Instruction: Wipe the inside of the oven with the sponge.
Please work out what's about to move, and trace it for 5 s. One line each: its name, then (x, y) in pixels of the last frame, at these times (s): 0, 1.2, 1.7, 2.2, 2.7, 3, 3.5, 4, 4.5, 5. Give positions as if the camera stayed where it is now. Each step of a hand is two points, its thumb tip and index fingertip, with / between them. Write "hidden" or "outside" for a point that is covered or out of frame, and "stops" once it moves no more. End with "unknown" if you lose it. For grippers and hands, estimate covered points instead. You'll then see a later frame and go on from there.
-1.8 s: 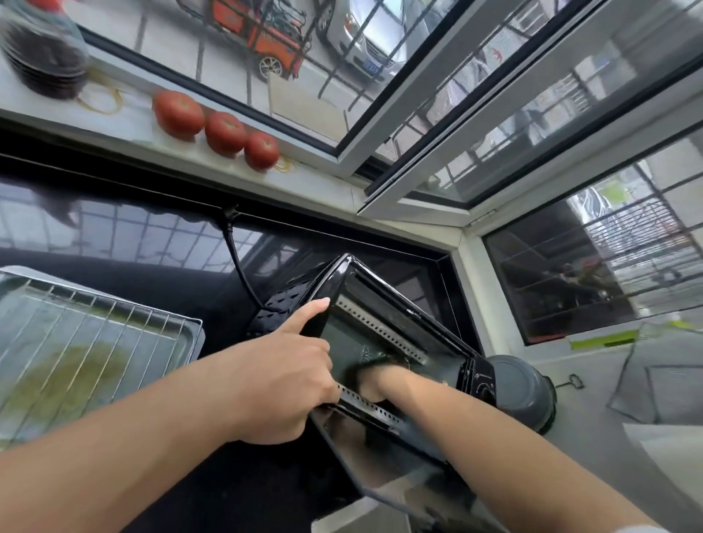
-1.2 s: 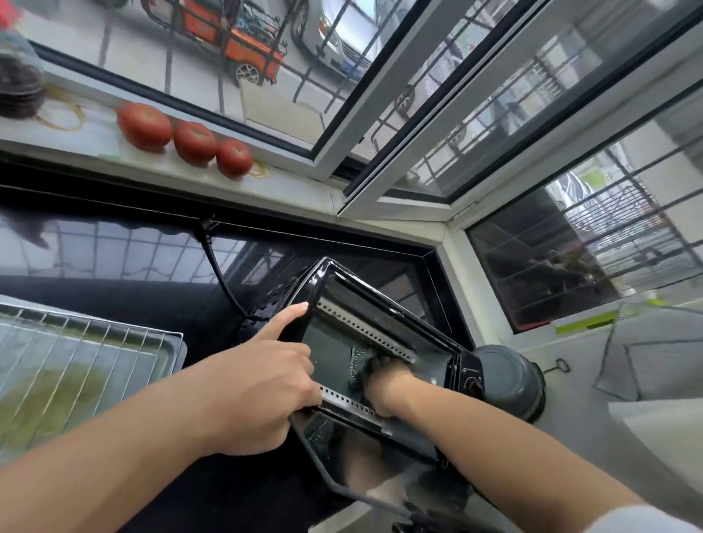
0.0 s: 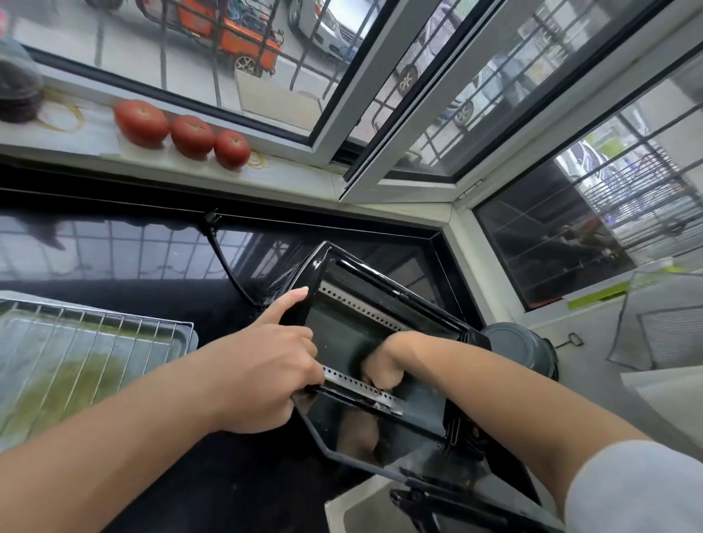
green striped sponge: hidden (392, 366) (416, 366) (405, 354) (403, 365) (420, 369) (373, 362) (425, 382) (416, 388) (432, 413)
left hand: (293, 383)/(291, 395) (298, 382)/(299, 393) (290, 388)/(292, 400) (296, 389)/(297, 397) (295, 391)/(307, 396) (300, 396)/(305, 399) (308, 387)/(309, 396) (302, 379)/(299, 400) (303, 379)/(310, 396) (294, 382)/(309, 397)
right hand: (381, 378)/(380, 376) (419, 391)/(409, 375) (431, 392)/(419, 367) (415, 378)/(418, 357) (423, 397)/(411, 377) (434, 389)/(433, 370) (412, 381)/(400, 368) (445, 405)/(445, 395) (443, 397)/(438, 397) (455, 395)/(434, 415)

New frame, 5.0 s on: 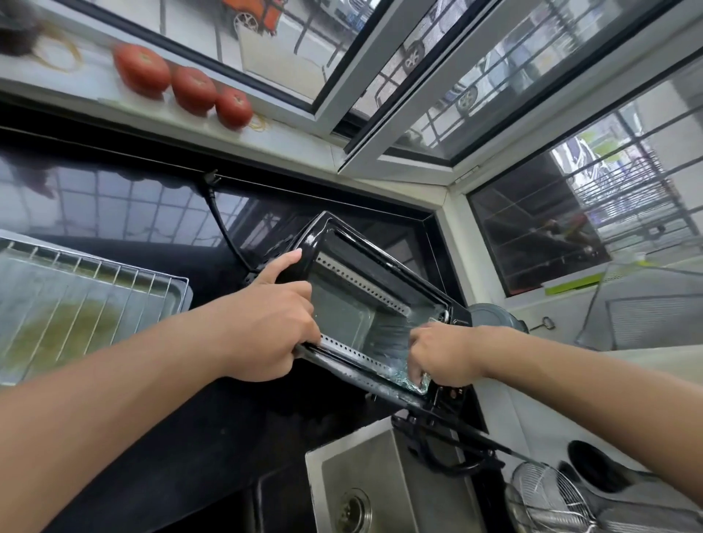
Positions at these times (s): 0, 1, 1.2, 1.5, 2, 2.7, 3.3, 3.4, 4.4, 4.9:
black toaster oven: (360, 301) (363, 306) (363, 306) (364, 312) (365, 311) (366, 309) (368, 306) (367, 306) (371, 312) (375, 313)
green striped sponge: (411, 377) (398, 375) (418, 377) (381, 331) (410, 354) (383, 332) (399, 332) (412, 318) (390, 370) (382, 332)
left hand: (287, 334)/(300, 351) (286, 348)/(296, 360) (292, 342)/(291, 357) (284, 356)/(287, 368) (289, 360)/(292, 370) (284, 360)/(291, 373) (290, 353)/(296, 363) (287, 349)/(299, 361) (294, 364)/(301, 368) (287, 368)/(300, 375)
right hand: (434, 362)/(413, 379) (417, 376)/(409, 382) (443, 374)/(432, 379) (402, 358)/(396, 357) (432, 386)/(426, 371) (400, 354)/(398, 356) (415, 366)/(411, 350) (420, 349)/(419, 325) (421, 380)/(407, 371) (402, 359)/(396, 354)

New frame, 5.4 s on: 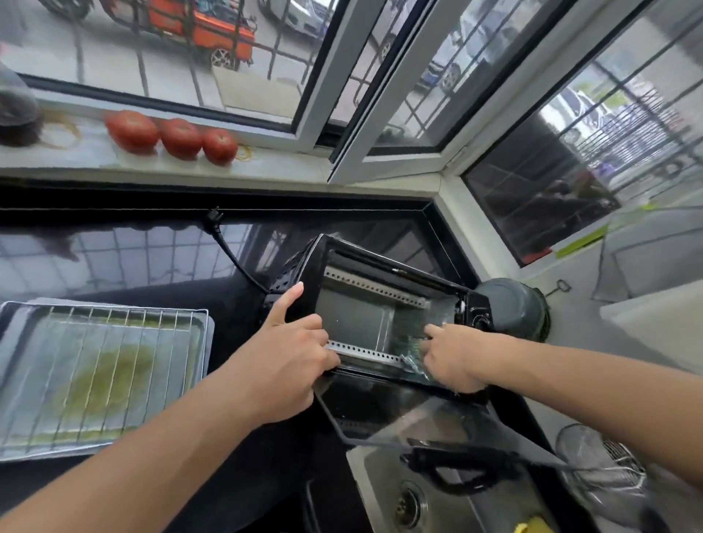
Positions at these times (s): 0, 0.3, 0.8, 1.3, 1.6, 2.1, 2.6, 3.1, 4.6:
black toaster oven: (379, 310) (386, 326) (388, 328) (407, 299) stops
green striped sponge: (415, 356) (402, 353) (407, 379) (400, 338) (393, 343) (384, 354) (346, 405) (344, 389) (339, 360)
left hand: (313, 374)/(321, 375) (302, 401)/(316, 395) (299, 403)/(322, 385) (301, 328)/(338, 320) (286, 339)/(325, 331) (262, 405)/(285, 396) (285, 416)/(291, 397) (281, 410)/(293, 397) (275, 408)/(290, 394)
right hand: (449, 367)/(437, 361) (440, 376)/(428, 369) (423, 397)/(416, 375) (396, 361)/(397, 338) (384, 371)/(388, 345) (375, 399)/(378, 366) (387, 402)/(389, 372) (324, 413)/(335, 374) (320, 380)/(330, 350)

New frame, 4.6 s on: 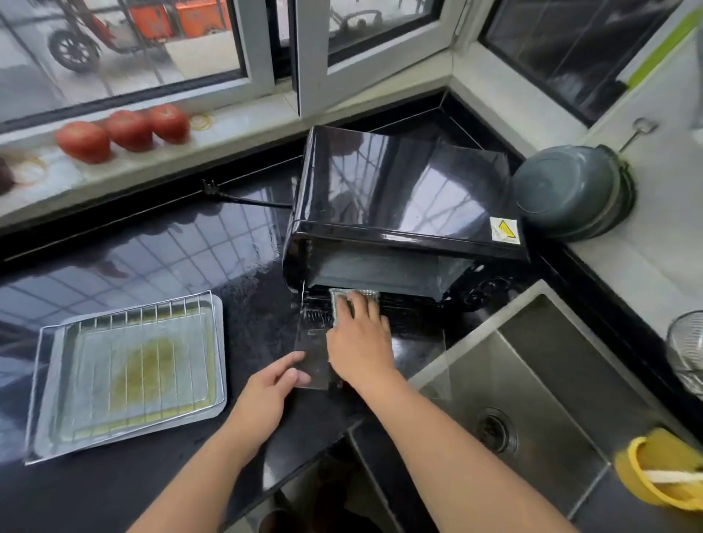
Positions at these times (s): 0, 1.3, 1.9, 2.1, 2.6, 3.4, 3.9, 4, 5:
green striped sponge: (354, 306) (428, 307) (339, 320) (307, 355) (317, 361) (445, 355) (442, 335) (444, 349) (340, 277)
left hand: (294, 368)/(306, 351) (296, 368)/(309, 353) (293, 378)/(316, 384) (271, 351)/(309, 366) (294, 380)/(311, 368) (296, 377)/(312, 367) (296, 376)/(310, 367) (295, 378)/(310, 362) (275, 331)/(283, 332)
right hand: (336, 330)/(341, 297) (413, 334)/(423, 301) (324, 347)/(328, 310) (296, 404)/(299, 353) (317, 421)/(311, 354) (426, 372)/(446, 338) (412, 352)/(431, 321) (410, 370)/(433, 335) (320, 297)/(329, 265)

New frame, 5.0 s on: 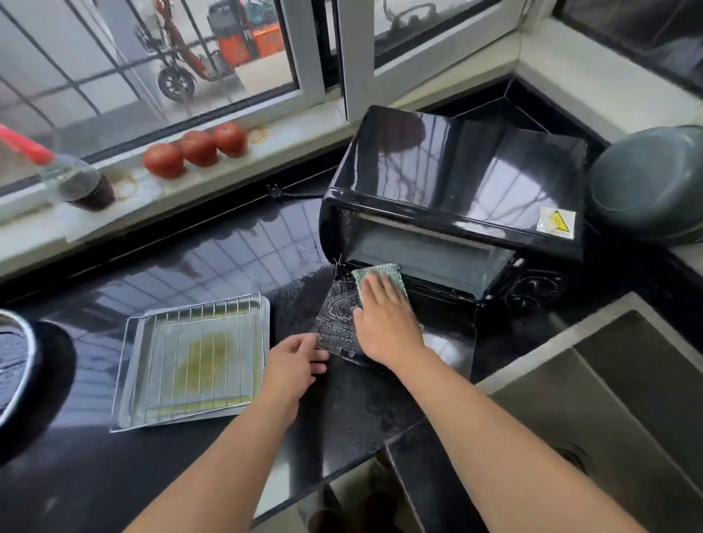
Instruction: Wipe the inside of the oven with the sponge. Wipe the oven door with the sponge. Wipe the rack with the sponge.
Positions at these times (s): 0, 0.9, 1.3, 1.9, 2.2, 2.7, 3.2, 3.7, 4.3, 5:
green striped sponge: (379, 284) (457, 308) (455, 361) (463, 325) (346, 297) (463, 385) (390, 423) (283, 436) (306, 444) (490, 499)
wire oven rack: (193, 360) (193, 360) (193, 360) (193, 360) (193, 360) (193, 360) (193, 360) (185, 361) (166, 361) (410, 420)
left hand: (312, 336)/(321, 336) (316, 354)/(312, 319) (313, 384)/(315, 330) (303, 386)/(319, 334) (290, 386)/(319, 341) (291, 395)/(313, 338) (125, 458)/(147, 441) (110, 412)/(111, 412) (86, 396)/(93, 376) (314, 442)/(332, 420)
right hand: (357, 303)/(368, 271) (419, 327)/(445, 294) (414, 399)/(442, 350) (422, 331)/(457, 304) (316, 321)/(334, 287) (489, 432)/(476, 372) (398, 432)/(402, 415) (294, 442)/(295, 419) (317, 439)/(304, 428) (494, 505)/(531, 462)

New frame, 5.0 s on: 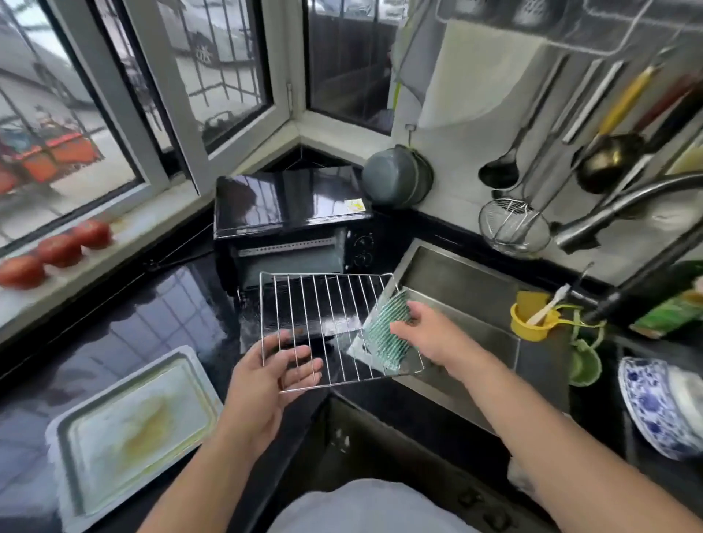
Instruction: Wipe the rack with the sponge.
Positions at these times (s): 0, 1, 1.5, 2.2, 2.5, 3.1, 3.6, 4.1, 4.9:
green striped sponge: (387, 332) (508, 301) (512, 317) (513, 309) (524, 303) (518, 318) (468, 353) (477, 341) (486, 348)
wire oven rack: (335, 329) (449, 288) (452, 298) (464, 308) (474, 319) (452, 334) (423, 300) (437, 311) (450, 314)
left hand: (287, 355)/(291, 338) (419, 300)/(425, 289) (426, 317)/(427, 301) (433, 314)/(439, 302) (436, 315)/(444, 302) (425, 274)/(427, 270) (413, 316)/(413, 307) (417, 324)/(429, 313) (430, 322)/(444, 312)
right hand: (386, 324)/(396, 308) (508, 273)/(500, 295) (508, 306)/(500, 310) (510, 287)/(507, 302) (519, 298)/(517, 297) (507, 305)/(502, 312) (463, 355)/(458, 340) (465, 338)/(466, 333) (477, 339)/(471, 337)

